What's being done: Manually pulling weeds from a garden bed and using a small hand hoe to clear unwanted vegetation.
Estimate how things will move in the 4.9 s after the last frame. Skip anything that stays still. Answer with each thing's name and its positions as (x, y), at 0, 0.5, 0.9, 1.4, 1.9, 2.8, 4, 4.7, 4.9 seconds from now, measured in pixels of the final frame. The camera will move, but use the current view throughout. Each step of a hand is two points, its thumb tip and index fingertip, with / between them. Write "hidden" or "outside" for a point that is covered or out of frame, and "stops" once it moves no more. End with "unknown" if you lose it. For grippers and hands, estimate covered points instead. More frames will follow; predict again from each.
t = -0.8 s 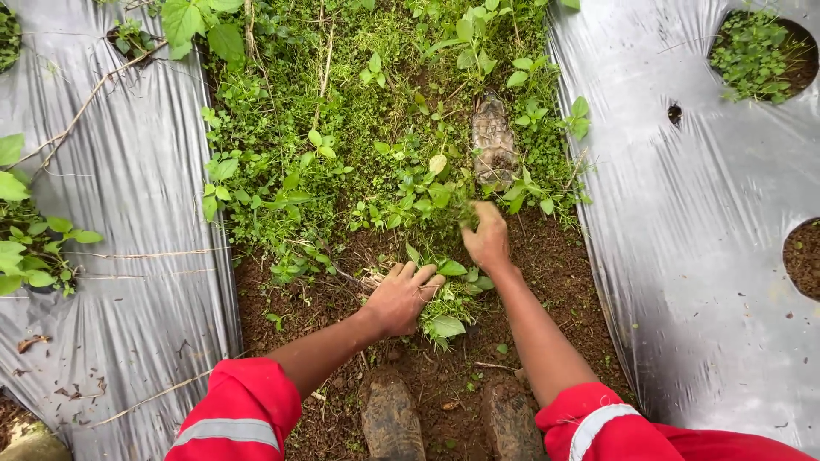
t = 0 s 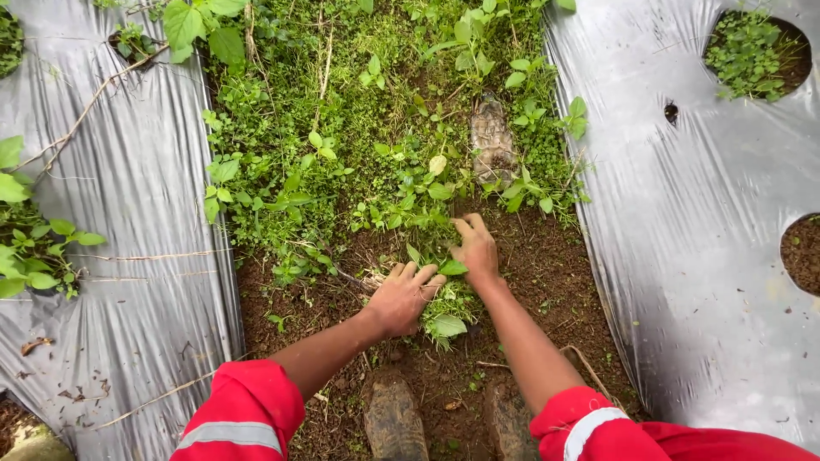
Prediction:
small hand hoe with wooden handle: (584, 364) (584, 364) (584, 364) (584, 364) (584, 364) (584, 364) (605, 259) (505, 156) (490, 170)
bunch of pulled leafy weeds: (443, 302) (444, 307) (443, 304) (445, 306) (446, 309) (445, 308) (445, 301) (454, 290) (458, 282)
left hand: (410, 326)/(441, 283) (410, 325)/(442, 282) (411, 325)/(442, 283) (410, 324)/(442, 284) (403, 316)/(452, 280) (404, 316)/(448, 278) (398, 304)/(447, 278) (416, 279)/(466, 268) (419, 270)/(467, 255)
right hand: (453, 247)/(453, 227) (452, 231)/(463, 202) (459, 275)/(455, 260) (434, 238)/(453, 215) (498, 269)/(513, 264) (492, 251)/(490, 249) (592, 255)/(591, 270) (502, 153)/(495, 163) (495, 172)/(485, 184)

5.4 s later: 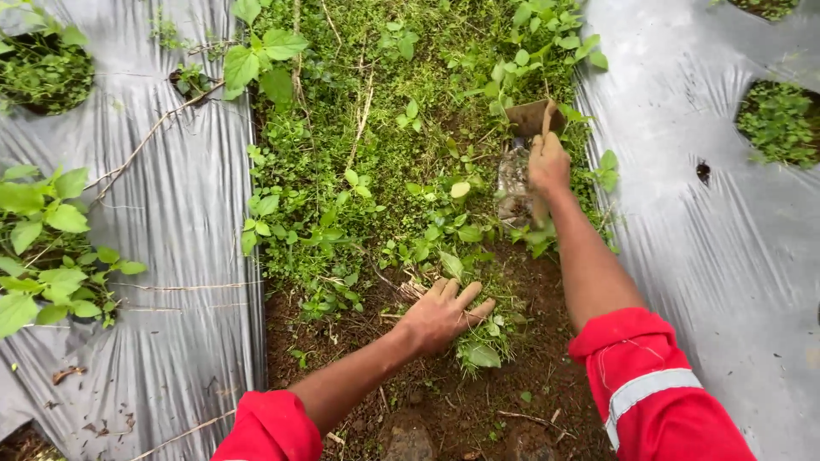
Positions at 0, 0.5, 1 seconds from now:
small hand hoe with wooden handle: (542, 143) (566, 291) (524, 389)
bunch of pulled leafy weeds: (480, 328) (494, 355) (494, 355)
left hand: (442, 315)/(490, 306) (463, 332)/(513, 335) (471, 340)/(519, 353)
right hand: (530, 141)/(533, 155) (564, 287)/(552, 298) (535, 357)/(528, 348)

